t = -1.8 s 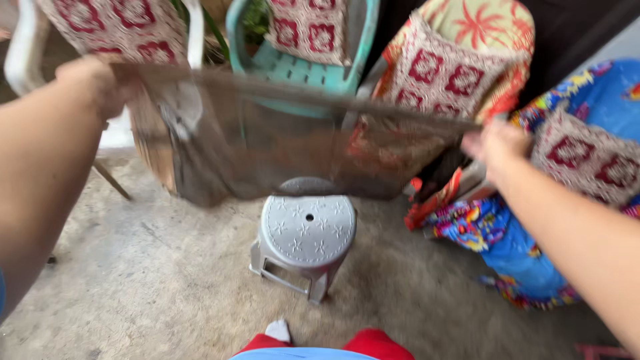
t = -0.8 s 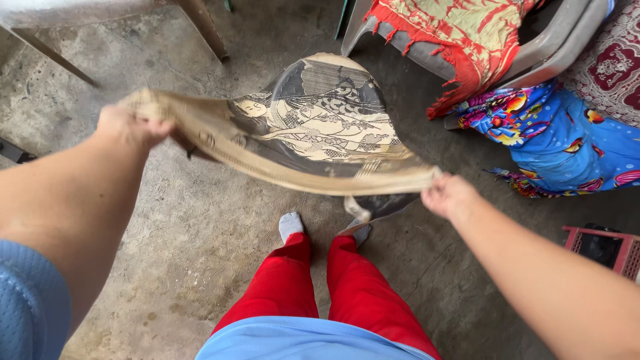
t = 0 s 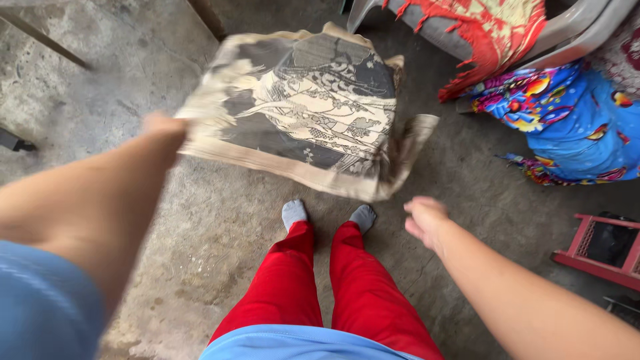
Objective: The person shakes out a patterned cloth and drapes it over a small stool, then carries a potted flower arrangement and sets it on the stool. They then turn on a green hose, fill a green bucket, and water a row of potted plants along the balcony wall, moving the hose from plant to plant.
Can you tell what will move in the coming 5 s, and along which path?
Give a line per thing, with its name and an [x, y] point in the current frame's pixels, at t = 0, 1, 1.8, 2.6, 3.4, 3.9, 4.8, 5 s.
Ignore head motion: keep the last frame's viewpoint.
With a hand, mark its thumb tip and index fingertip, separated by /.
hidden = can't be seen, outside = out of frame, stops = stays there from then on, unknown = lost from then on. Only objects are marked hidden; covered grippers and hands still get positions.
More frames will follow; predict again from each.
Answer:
beige patterned lace cloth: [305, 112] [328, 112] [328, 91] [385, 213] stops
gray plastic stool: [330, 105] [330, 105] [325, 97] [332, 142] stops
left hand: [200, 118]/[176, 103] [260, 89]/[253, 87] [279, 104]/[252, 84] [247, 140]/[243, 135] [354, 281]/[339, 244] [588, 308]/[538, 258] outside outside
right hand: [406, 205]/[412, 197] [398, 114]/[401, 117] [372, 126]/[383, 110] [364, 154]/[390, 139] [614, 330]/[546, 235] outside outside outside

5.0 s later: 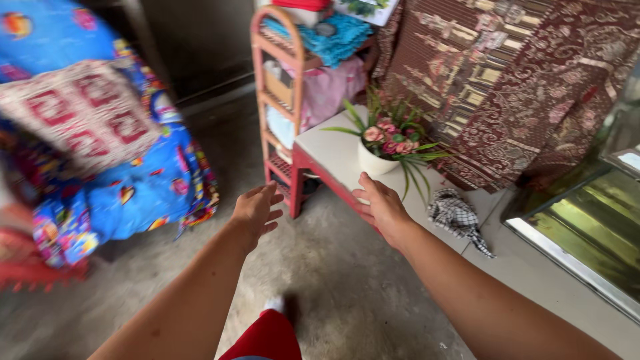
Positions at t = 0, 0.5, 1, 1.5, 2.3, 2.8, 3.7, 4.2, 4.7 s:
flower arrangement in white pot: [386, 143] [386, 143] [459, 180] [356, 143] [21, 253] outside outside outside outside
left hand: [272, 185]/[274, 187] [384, 191]/[376, 197] [404, 203]/[394, 197] [329, 188]/[322, 175] [70, 290]/[56, 299] outside outside outside outside
right hand: [363, 176]/[360, 182] [440, 220]/[438, 228] [442, 222]/[444, 219] [358, 190]/[367, 174] [100, 255]/[88, 248] outside outside outside outside

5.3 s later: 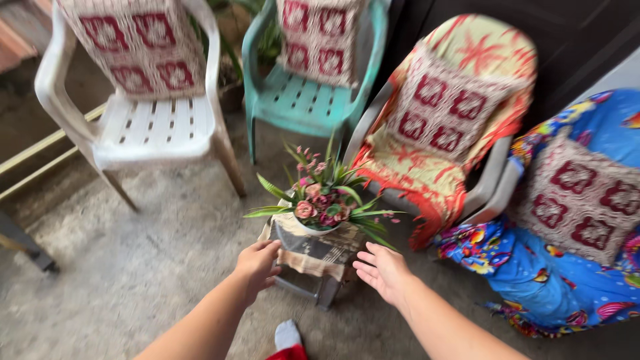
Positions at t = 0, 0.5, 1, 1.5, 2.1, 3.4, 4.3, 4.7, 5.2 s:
left hand: [278, 245]/[276, 245] [293, 241]/[296, 243] [201, 280]/[211, 267] outside/[5, 339] unknown
right hand: [370, 245]/[367, 245] [481, 269]/[462, 264] [420, 244]/[398, 237] [215, 229]/[212, 230] outside unknown

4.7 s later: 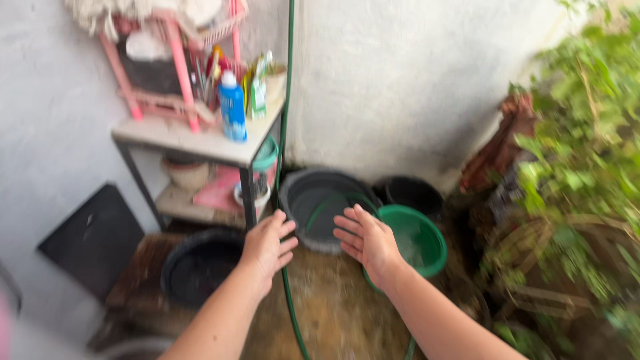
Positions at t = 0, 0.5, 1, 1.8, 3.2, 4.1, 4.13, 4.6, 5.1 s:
green garden hose: [292, 305] [292, 305] [292, 305] outside [366, 174] [381, 219] [382, 219] [366, 214] [366, 172]
left hand: [280, 213]/[283, 216] [296, 134]/[296, 142] [279, 75]/[278, 83] outside [330, 147]/[328, 157] [344, 215]/[341, 225] [345, 216]/[342, 226] [343, 193]/[345, 207] [374, 184]/[375, 189]
right hand: [359, 207]/[346, 211] [347, 122]/[336, 130] [319, 59]/[310, 68] outside [347, 147]/[351, 153] [383, 239]/[392, 231] [385, 238]/[391, 231] [382, 233]/[385, 237] [374, 149]/[368, 174]

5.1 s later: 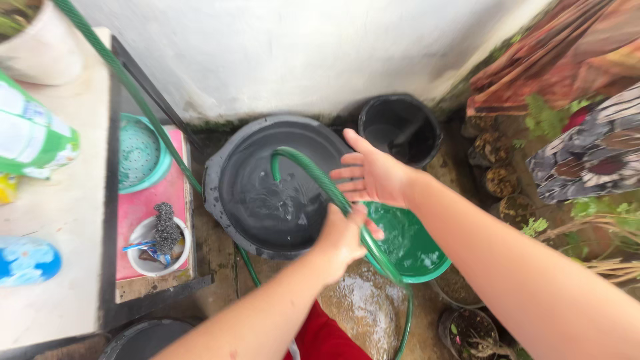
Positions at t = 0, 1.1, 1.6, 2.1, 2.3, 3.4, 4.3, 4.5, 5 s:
green garden hose: [345, 205] outside outside outside outside hidden hidden hidden hidden
left hand: [358, 205]/[359, 205] outside outside outside outside outside unknown
right hand: [351, 138]/[342, 165] [529, 210]/[512, 248] outside outside outside unknown

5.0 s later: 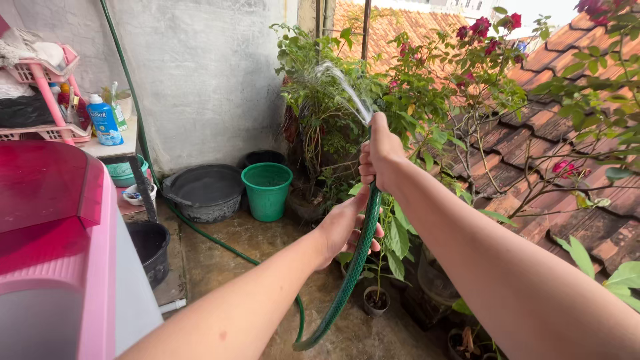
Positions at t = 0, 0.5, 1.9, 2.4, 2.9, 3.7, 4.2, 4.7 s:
green garden hose: [365, 240] [397, 248] [387, 253] [395, 262] [401, 253] [402, 273] [407, 281] [411, 288]
left hand: [363, 189]/[375, 219] [406, 197]/[409, 228] [403, 187]/[407, 219] [411, 191]/[415, 222] [424, 177]/[426, 208] [410, 213]/[420, 244] [413, 224]/[421, 258] [416, 244]/[425, 276]
right hand: [372, 121]/[375, 146] [400, 129]/[401, 155] [409, 116]/[406, 145] [412, 120]/[412, 148] [433, 102]/[428, 131] [402, 147]/[401, 173] [401, 163]/[401, 188] [407, 182]/[406, 207]

